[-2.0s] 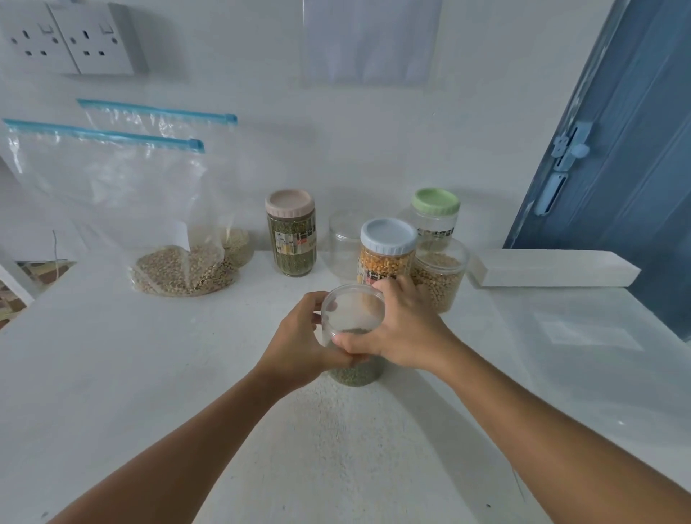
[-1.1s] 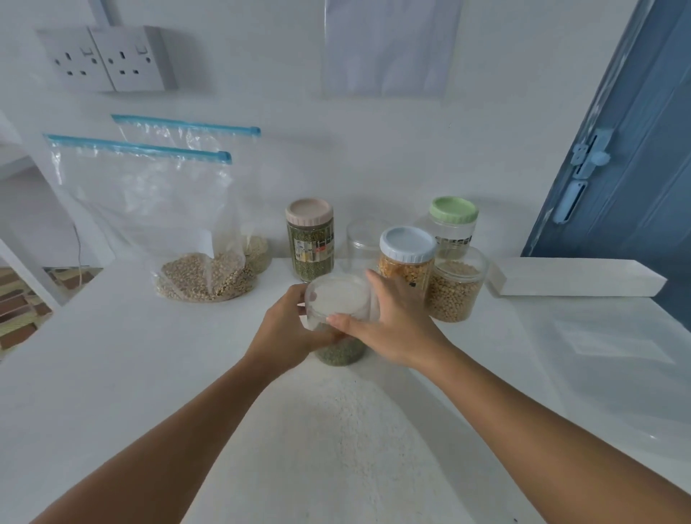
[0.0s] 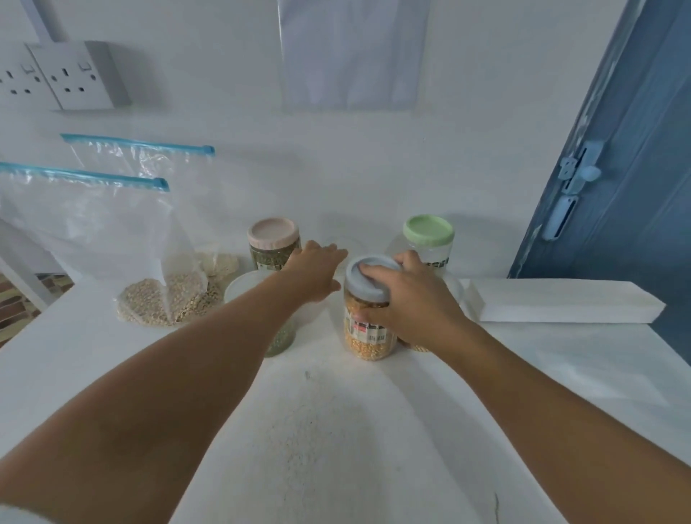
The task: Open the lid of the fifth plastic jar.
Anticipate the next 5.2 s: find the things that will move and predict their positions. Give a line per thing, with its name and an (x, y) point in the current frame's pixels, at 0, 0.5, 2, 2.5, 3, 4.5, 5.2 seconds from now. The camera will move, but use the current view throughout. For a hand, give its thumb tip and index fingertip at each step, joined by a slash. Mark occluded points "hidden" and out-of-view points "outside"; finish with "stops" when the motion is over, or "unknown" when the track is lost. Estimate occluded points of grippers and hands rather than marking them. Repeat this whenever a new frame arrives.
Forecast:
corn jar with blue lid: (370, 311) (374, 318) (332, 258) (335, 265) stops
clear plastic jar: (337, 274) (325, 322) (327, 350) (317, 377) (325, 383) (425, 396) (429, 395)
clear plastic lid: (339, 252) (324, 290) (325, 318) (316, 340) (322, 345) (431, 359) (432, 356)
left hand: (342, 284)/(346, 248) (321, 316)/(325, 283) (321, 357)/(323, 302) (329, 397)/(311, 329) (328, 402)/(317, 328) (435, 420)/(427, 342) (433, 418)/(429, 344)
right hand: (356, 309)/(358, 263) (376, 319)/(356, 272) (338, 268)/(338, 239) (292, 356)/(337, 304) (296, 373)/(339, 313) (412, 388)/(440, 325) (404, 365)/(440, 325)

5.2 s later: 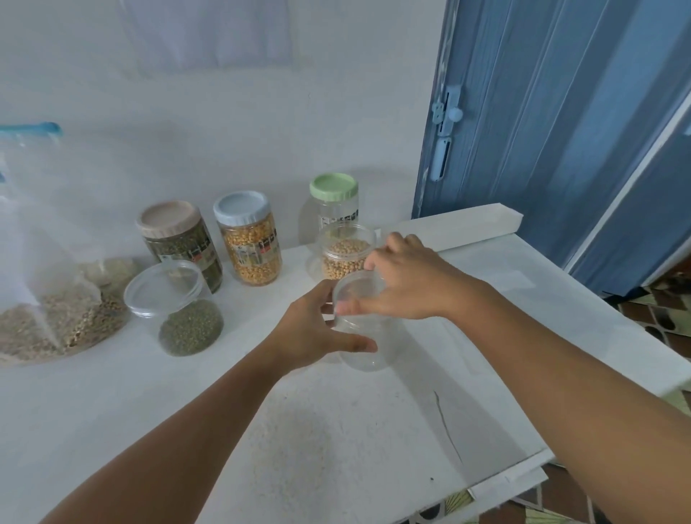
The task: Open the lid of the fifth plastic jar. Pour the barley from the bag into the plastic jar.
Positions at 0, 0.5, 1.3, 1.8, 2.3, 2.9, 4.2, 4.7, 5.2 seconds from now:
clear plastic jar: (366, 332) (356, 331) (355, 331) (355, 330) (353, 331) (319, 331) (257, 356) stops
clear plastic lid: (361, 295) (349, 294) (349, 295) (346, 295) (342, 296) (327, 267) hidden (304, 362) hidden
left hand: (373, 348)/(356, 288) (368, 342)/(339, 283) (366, 339)/(340, 284) (363, 340)/(338, 285) (361, 341)/(336, 288) (323, 347)/(299, 291) (237, 380)/(232, 311) (38, 338)/(35, 343) outside
right hand: (338, 309)/(362, 268) (335, 321)/(354, 266) (328, 320)/(354, 266) (327, 317)/(337, 253) (331, 329)/(340, 271) (310, 303)/(317, 236) (243, 376)/(261, 301) (170, 300)/(168, 291) outside

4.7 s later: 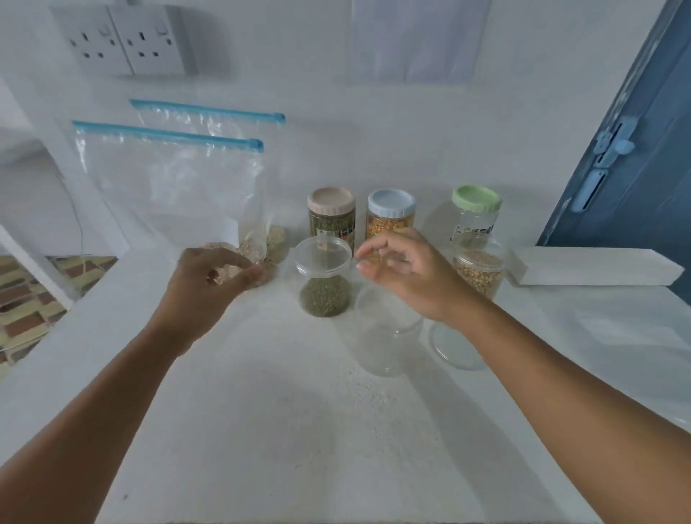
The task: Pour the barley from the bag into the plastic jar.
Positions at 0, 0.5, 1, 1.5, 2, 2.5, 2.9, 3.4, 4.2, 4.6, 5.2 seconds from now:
zip bag of barley: (189, 205) (189, 205) (226, 218) (234, 257) (234, 262) (236, 264) (245, 268) (254, 279) (256, 281) (247, 281) (259, 265)
left hand: (263, 269)/(257, 272) (130, 169)/(132, 167) (118, 155)/(118, 147) (155, 159)/(139, 133) (282, 161)/(291, 153) (266, 169)/(274, 159) (244, 177)/(250, 165) (185, 181)/(191, 171) (185, 197)/(189, 198) (192, 166)/(201, 197) (138, 115)/(143, 147)
right hand: (358, 263)/(357, 256) (237, 197)/(226, 178) (257, 167)/(250, 155) (289, 174)/(289, 175) (290, 182)/(287, 175) (285, 186)/(289, 178) (277, 192)/(283, 180) (294, 211)/(294, 211) (253, 213)/(258, 215) (203, 213)/(219, 217) (243, 143)/(249, 151)

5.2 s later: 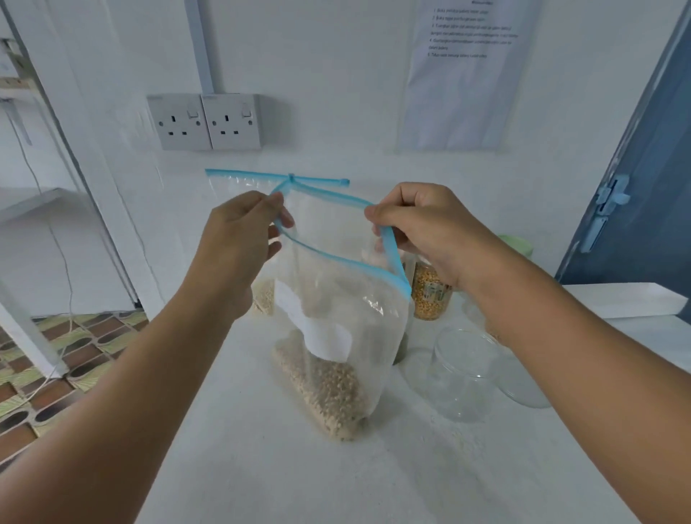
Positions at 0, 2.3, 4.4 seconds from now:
zip bag of barley: (337, 319) (373, 323) (384, 248)
left hand: (279, 193)/(292, 222) (298, 313)/(308, 312) (293, 195)/(304, 177)
right hand: (368, 214)/(374, 221) (408, 237)/(392, 232) (491, 202)/(480, 191)

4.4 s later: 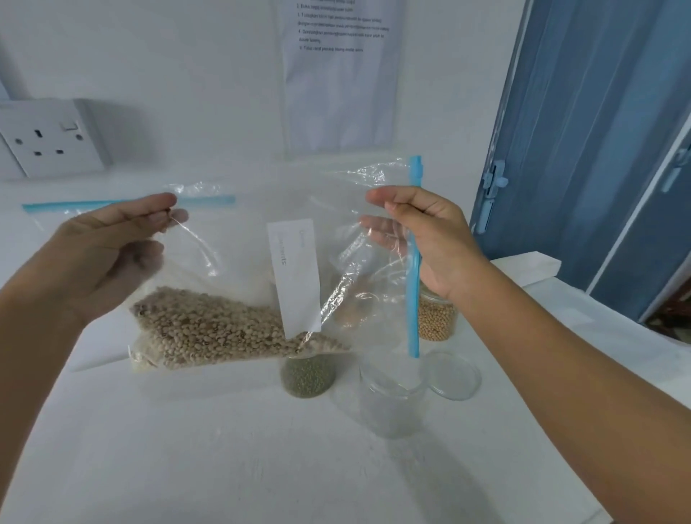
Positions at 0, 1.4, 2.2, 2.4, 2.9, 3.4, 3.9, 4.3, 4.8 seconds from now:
zip bag of barley: (283, 276) (292, 266) (297, 264) (297, 265) (296, 268) (294, 262) (301, 260) (305, 259) (302, 265)
left hand: (156, 228)/(168, 203) (192, 182)/(201, 168) (202, 177)/(210, 164) (205, 180)/(214, 167) (198, 185)/(211, 170) (196, 172)/(206, 157) (208, 165)/(219, 150) (209, 163)/(221, 147) (216, 165)/(227, 150)
right hand: (389, 210)/(375, 199) (409, 231)/(399, 216) (414, 237)/(403, 222) (410, 238)/(404, 221) (401, 240)/(401, 223) (400, 238)/(400, 221) (410, 240)/(408, 225) (414, 241)/(407, 230) (408, 245)/(405, 233)

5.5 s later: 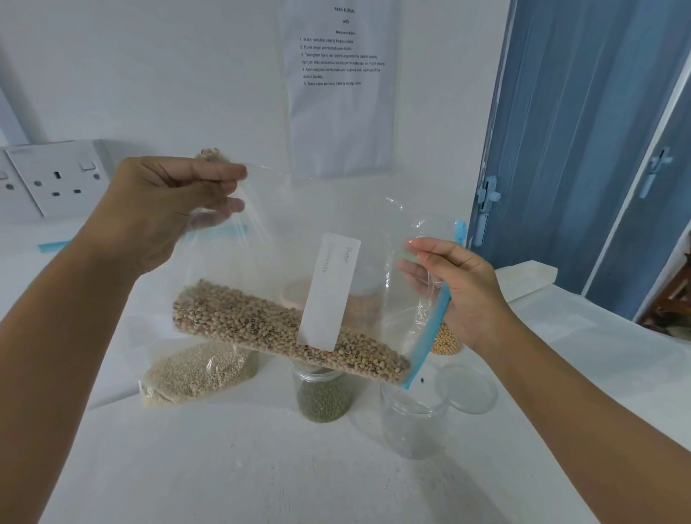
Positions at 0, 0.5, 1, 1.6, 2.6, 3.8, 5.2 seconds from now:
left hand: (228, 189)/(240, 174) (228, 171)/(239, 157) (233, 168)/(243, 156) (228, 171)/(238, 154) (235, 185)/(244, 163) (239, 180)/(242, 155) (241, 177)/(246, 152)

